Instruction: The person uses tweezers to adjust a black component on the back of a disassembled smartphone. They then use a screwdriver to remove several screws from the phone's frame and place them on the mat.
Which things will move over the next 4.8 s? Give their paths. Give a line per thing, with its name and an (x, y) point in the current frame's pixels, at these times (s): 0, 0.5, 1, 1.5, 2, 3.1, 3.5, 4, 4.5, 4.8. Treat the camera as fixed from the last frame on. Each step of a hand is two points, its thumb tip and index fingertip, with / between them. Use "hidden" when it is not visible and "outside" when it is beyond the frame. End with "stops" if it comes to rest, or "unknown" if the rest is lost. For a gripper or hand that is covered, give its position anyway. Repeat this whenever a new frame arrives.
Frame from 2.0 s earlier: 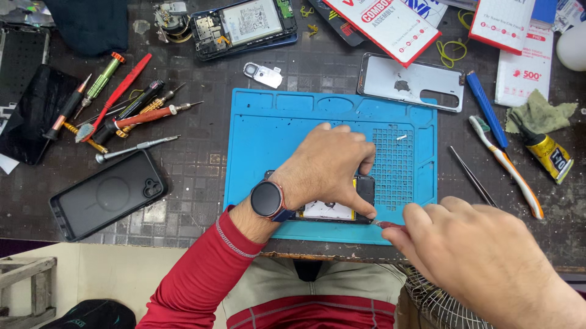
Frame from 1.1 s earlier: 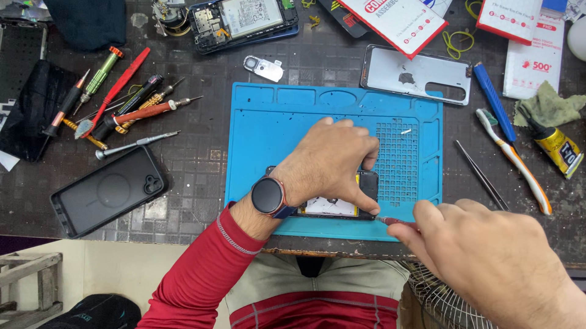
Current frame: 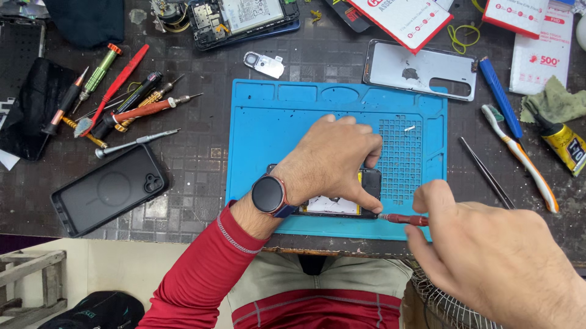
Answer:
pink-red metal precision screwdriver: (409, 219) (400, 222) (406, 224) (499, 108) (404, 81) (391, 94) (378, 103) (371, 109) (442, 96) (435, 138)
left hand: (375, 214)/(360, 167) (375, 214)/(360, 167) (374, 213)/(360, 167) (377, 190)/(361, 157) (322, 102)/(317, 97) (286, 52)/(260, 66) (287, 47)/(264, 67) (294, 49)/(269, 68) (352, 141)/(336, 127) (364, 174)/(353, 154)
right hand: (410, 231)/(441, 218) (408, 234)/(447, 230) (406, 236)/(446, 233) (499, 107)/(503, 96) (398, 87)/(446, 32) (377, 98)/(417, 69) (363, 111)/(396, 82) (356, 118)/(387, 85) (412, 112)/(483, 67) (408, 151)/(473, 108)

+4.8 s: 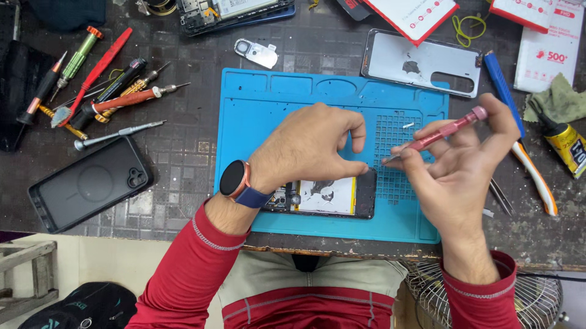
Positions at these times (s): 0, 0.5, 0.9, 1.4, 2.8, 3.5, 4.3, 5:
pink-red metal precision screwdriver: (436, 136) (427, 141) (426, 142) (425, 143) (427, 142) (405, 171) (406, 166) (400, 162)
left hand: (362, 173)/(350, 152) (366, 179)/(352, 166) (366, 179)/(350, 169) (366, 179)/(348, 169) (364, 177)/(370, 168) stops
right hand: (408, 149)/(478, 105) (398, 157)/(463, 112) (400, 157)/(460, 112) (399, 158)/(460, 113) (400, 158)/(461, 115) (393, 176)/(432, 151) (393, 175)/(438, 155) (394, 171)/(429, 152)

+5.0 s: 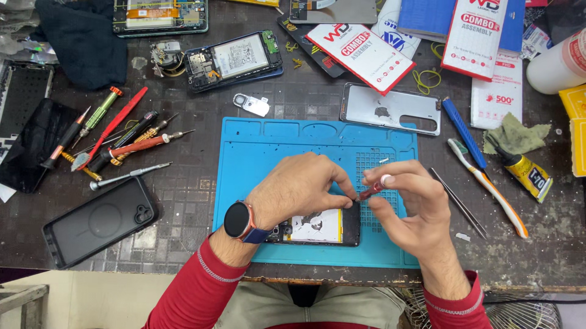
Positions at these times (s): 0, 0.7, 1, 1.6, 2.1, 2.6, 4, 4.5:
pink-red metal precision screwdriver: (372, 190) (371, 193) (370, 193) (370, 190) (373, 190) (372, 191) (384, 183) (383, 184)
left hand: (346, 208)/(349, 201) (344, 207)/(346, 200) (343, 207)/(347, 200) (344, 209)/(347, 201) (343, 207)/(348, 201) (345, 208)/(350, 200) (307, 140)/(300, 137) (317, 155)/(315, 148)
right hand: (369, 199)/(392, 179) (360, 200)/(391, 180) (363, 199)/(392, 177) (365, 198)/(392, 180) (366, 199)/(393, 179) (371, 198)/(394, 180) (373, 190)/(407, 169) (372, 191)/(405, 170)

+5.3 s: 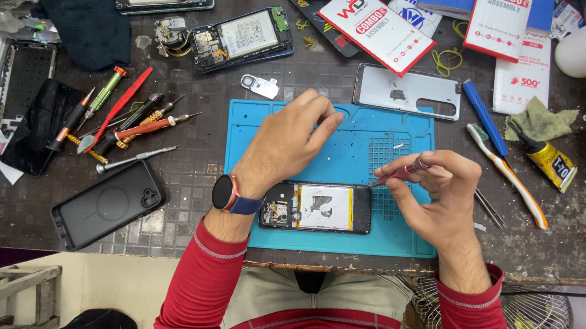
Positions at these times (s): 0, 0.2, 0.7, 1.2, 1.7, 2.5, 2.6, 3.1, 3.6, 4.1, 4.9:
pink-red metal precision screwdriver: (403, 172) (401, 172) (403, 168) (458, 167) (470, 178) (425, 189) (425, 190) (413, 185) (482, 175) (469, 171) (467, 174)
left hand: (338, 120)/(325, 123) (339, 126)/(333, 128) (340, 115)/(344, 124) (367, 137)/(383, 138) (381, 159)/(391, 148) (388, 163)/(378, 151) (388, 163)/(371, 155) (394, 169)/(377, 156) (384, 155)/(382, 145) (385, 156)/(380, 147) (382, 152)/(379, 151)
right hand: (390, 179)/(427, 155) (390, 179)/(426, 154) (386, 179)/(426, 148) (426, 168)/(501, 158) (436, 171)/(516, 174) (394, 168)/(404, 163) (395, 168)/(404, 163) (410, 173)/(414, 174) (476, 160)/(491, 154) (447, 166)/(510, 166) (445, 172)/(503, 176)

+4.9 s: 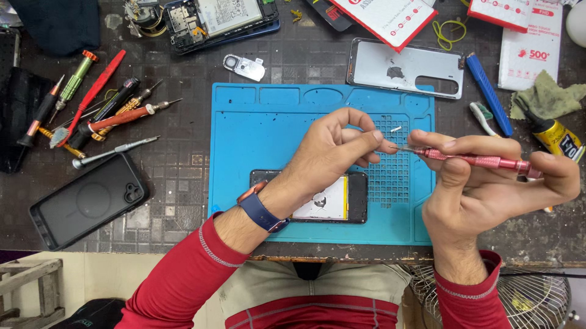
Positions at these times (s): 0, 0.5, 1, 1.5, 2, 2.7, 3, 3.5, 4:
pink-red metal precision screwdriver: (472, 160) (409, 179) (383, 186) (396, 177) (400, 150) (401, 146) (395, 142) stops
left hand: (378, 134)/(374, 132) (357, 101)/(354, 109) stops
right hand: (447, 158)/(513, 162) (390, 186)/(446, 156) (362, 198)/(391, 163) (374, 186)/(413, 150) (393, 157)/(422, 110) (385, 157)/(426, 111) (381, 150)/(418, 109) (381, 146)/(416, 110) (379, 150)/(420, 109)

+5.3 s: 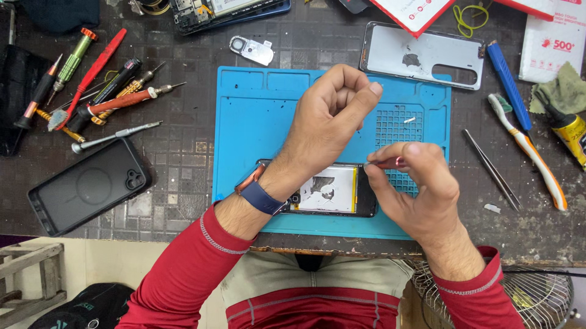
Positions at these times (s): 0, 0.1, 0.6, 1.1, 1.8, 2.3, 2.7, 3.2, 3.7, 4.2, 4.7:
pink-red metal precision screwdriver: (389, 163) (386, 166) (385, 173) (390, 170) (386, 161) (414, 147) (408, 146) (396, 158) (371, 165) (374, 153) (384, 158)
left hand: (375, 90)/(369, 98) (374, 90)/(369, 98) (337, 55)/(328, 63) (310, 105)/(311, 88) (309, 110)/(308, 107) (319, 105)/(306, 106) (320, 104)/(306, 105) (322, 104)/(307, 106) (322, 106)/(308, 106) (321, 102)/(305, 106) (324, 94)/(309, 96)
right hand: (372, 166)/(410, 144) (372, 165)/(404, 148) (369, 172)/(401, 166) (376, 172)/(420, 164) (371, 168)/(412, 154) (384, 159)/(448, 116) (380, 159)/(437, 118) (373, 165)/(415, 138) (372, 163)/(383, 150) (369, 163)/(381, 144) (391, 169)/(421, 148)

